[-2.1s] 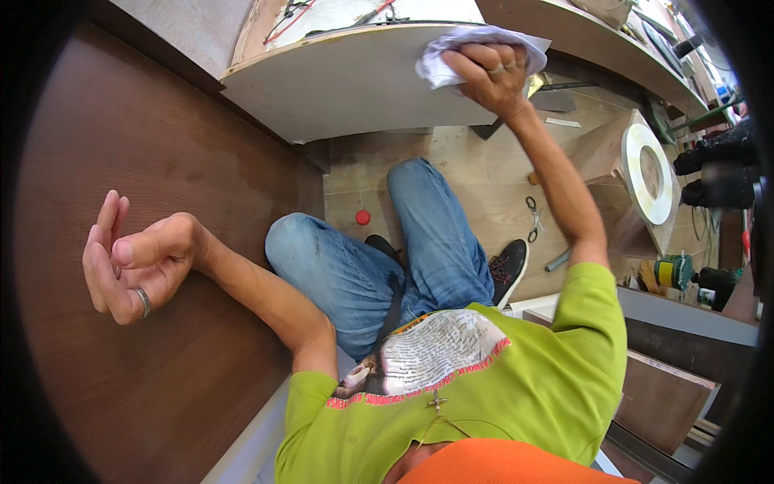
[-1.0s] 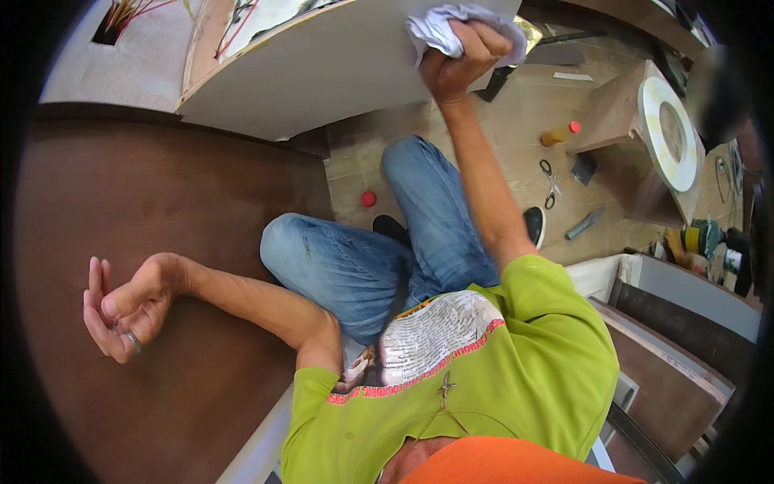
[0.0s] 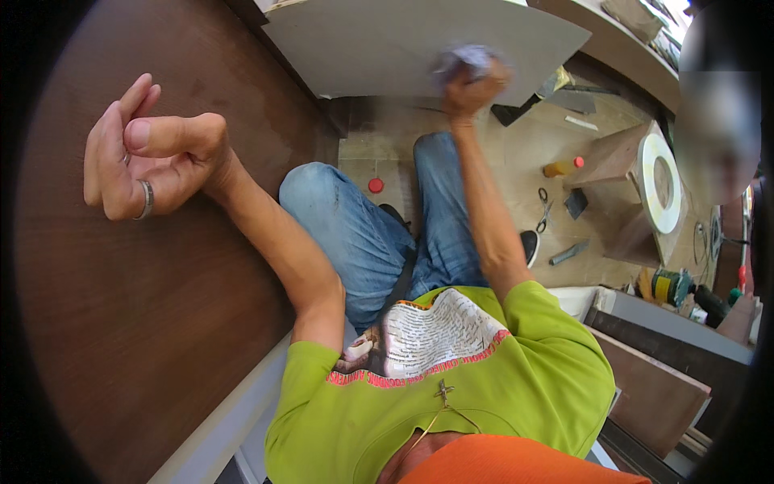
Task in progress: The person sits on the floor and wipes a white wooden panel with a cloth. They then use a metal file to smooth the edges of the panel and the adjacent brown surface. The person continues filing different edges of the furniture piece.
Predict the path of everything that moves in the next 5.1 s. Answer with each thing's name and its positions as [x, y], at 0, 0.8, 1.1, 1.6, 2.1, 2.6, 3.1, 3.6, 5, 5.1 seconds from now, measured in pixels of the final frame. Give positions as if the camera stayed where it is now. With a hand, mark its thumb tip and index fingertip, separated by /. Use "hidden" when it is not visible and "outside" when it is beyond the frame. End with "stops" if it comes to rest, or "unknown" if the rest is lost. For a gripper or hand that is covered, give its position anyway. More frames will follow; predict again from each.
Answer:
white cloth: [467, 60] [473, 39] [406, 34] [318, 33] [408, 32] [338, 57] [400, 95] [403, 96] [473, 147] [472, 149]
left hand: [125, 117]/[111, 125] [130, 111]/[113, 119] [121, 122]/[100, 130] [133, 115]/[116, 115] [126, 130]/[111, 134] [127, 122]/[114, 126] [99, 162]/[86, 170] [112, 151]/[102, 149] [402, 74]/[405, 65] [406, 79]/[405, 70]
right hand: [457, 60]/[469, 53] [456, 57]/[451, 45] [391, 64]/[384, 48] [308, 70]/[307, 53] [381, 64]/[380, 50] [333, 96]/[321, 80] [383, 137]/[373, 122] [393, 140]/[386, 124] [487, 134]/[486, 131] [486, 136]/[484, 133]

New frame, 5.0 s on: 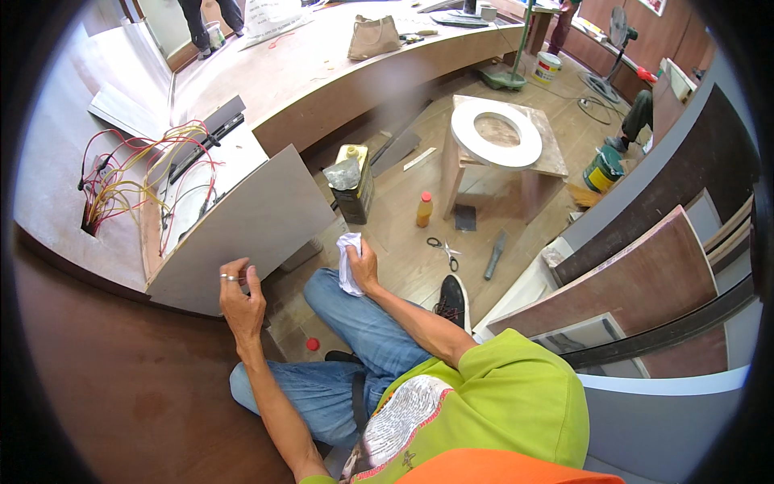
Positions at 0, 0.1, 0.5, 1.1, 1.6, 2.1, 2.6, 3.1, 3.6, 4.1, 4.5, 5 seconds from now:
white cloth: [348, 261] [351, 262] [352, 262] [354, 263] [353, 263] [361, 256] [443, 253] [492, 234] [451, 227] [446, 231] stops
left hand: [245, 269]/[243, 261] [251, 268]/[248, 263] [281, 269]/[278, 267] [258, 285]/[266, 286] [261, 277]/[267, 269] [267, 269]/[272, 266] [260, 275]/[266, 268] [265, 280]/[268, 276] [275, 278]/[279, 274] [303, 270]/[302, 265] [311, 270]/[309, 264] [225, 195]/[211, 176]
right hand: [348, 245]/[349, 242] [350, 246]/[351, 243] [354, 248]/[355, 245] [354, 248]/[353, 245] [356, 248]/[357, 244] [362, 242]/[359, 241] [447, 241]/[446, 237] [501, 225]/[514, 231] [454, 245]/[456, 240] [439, 266]/[436, 264] [435, 268]/[433, 264] [434, 265]/[430, 260]

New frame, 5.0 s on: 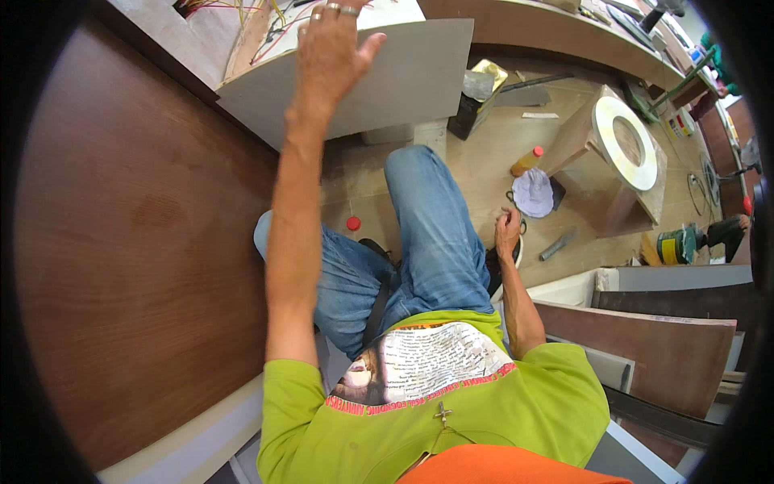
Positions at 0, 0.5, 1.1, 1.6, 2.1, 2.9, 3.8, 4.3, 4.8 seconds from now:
metal file with wooden handle: hidden hidden hidden hidden hidden hidden [604, 8] [585, 86] [533, 145]
left hand: [373, 27]/[370, 1] [360, 43]/[369, 15] [353, 99]/[364, 56] [364, 114]/[369, 82] [346, 130]/[357, 97] [316, 123]/[342, 99] [335, 130]/[342, 112] [326, 82]/[333, 68] unknown
right hand: [505, 216]/[505, 209] [473, 160]/[478, 147] [437, 145]/[430, 131] [466, 183]/[477, 172] [590, 79]/[589, 79] [577, 17]/[574, 12] [602, 6]/[603, 7] [581, 65]/[578, 78] [523, 135]/[530, 149]

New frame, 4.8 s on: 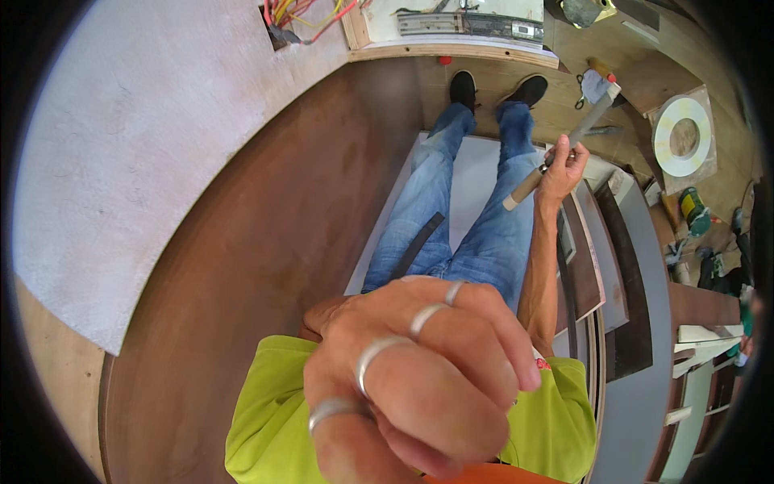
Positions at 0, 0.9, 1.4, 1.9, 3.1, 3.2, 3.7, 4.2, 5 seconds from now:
metal file with wooden handle: [566, 144] [534, 99] [531, 91] [531, 94] [493, 73] [498, 88] [484, 59] [475, 69] [452, 77]
left hand: outside/[426, 477] [605, 36]/[609, 27] [607, 55]/[608, 46] [595, 45]/[609, 47] [565, 8]/[586, 16] [564, 20]/[582, 27] [558, 2]/[578, 7] [543, 19]/[563, 21] [525, 22]/[547, 30]
right hand: [563, 138]/[566, 140] [527, 105]/[519, 102] [521, 97]/[505, 97] [508, 100]/[500, 104] [482, 76]/[463, 83] [485, 87]/[470, 93] [472, 69]/[459, 73] [458, 76]/[446, 82] [434, 78]/[425, 79]

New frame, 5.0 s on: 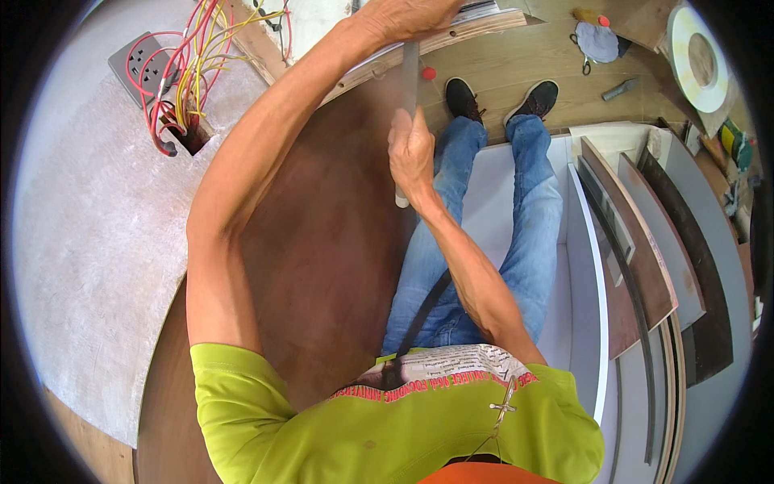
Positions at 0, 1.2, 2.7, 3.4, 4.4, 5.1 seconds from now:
metal file with wooden handle: [409, 99] [373, 90] [337, 112] [340, 116] [334, 129] [353, 120]
left hand: outside outside [331, 11]/outside [331, 14]/[344, 6] [316, 28]/[326, 20] [361, 178]/[358, 167]
right hand: [392, 108]/[388, 113] [366, 108]/[365, 117] [335, 128]/[341, 134] [338, 133]/[341, 136] [322, 135]/[329, 141] [347, 130]/[347, 146]

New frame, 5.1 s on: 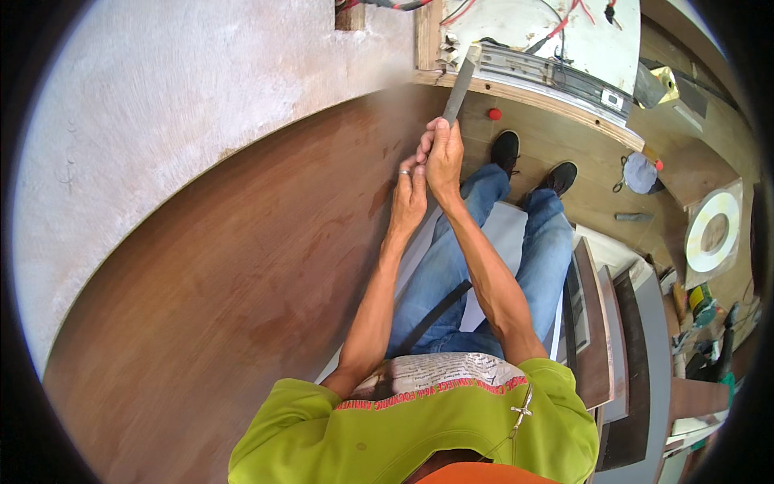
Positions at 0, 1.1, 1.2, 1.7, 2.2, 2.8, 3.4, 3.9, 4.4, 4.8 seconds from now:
metal file with wooden handle: [450, 115] [442, 113] [440, 116] [434, 118] [439, 84] [430, 86] [421, 48] [420, 33] [421, 25] [416, 109]
left hand: [421, 168]/[420, 157] [434, 187]/[427, 174] [438, 184]/[423, 171] [436, 159]/[413, 151] [434, 145]/[412, 135] [426, 136]/[400, 133] [420, 103]/[400, 105] [417, 83]/[396, 85] [418, 75]/[399, 77] [419, 137]/[397, 137]
right hand: [442, 120]/[427, 132] [440, 111]/[422, 119] [441, 112]/[421, 118] [498, 115]/[487, 98] outside [449, 8]/outside outside outside outside [452, 3]/outside

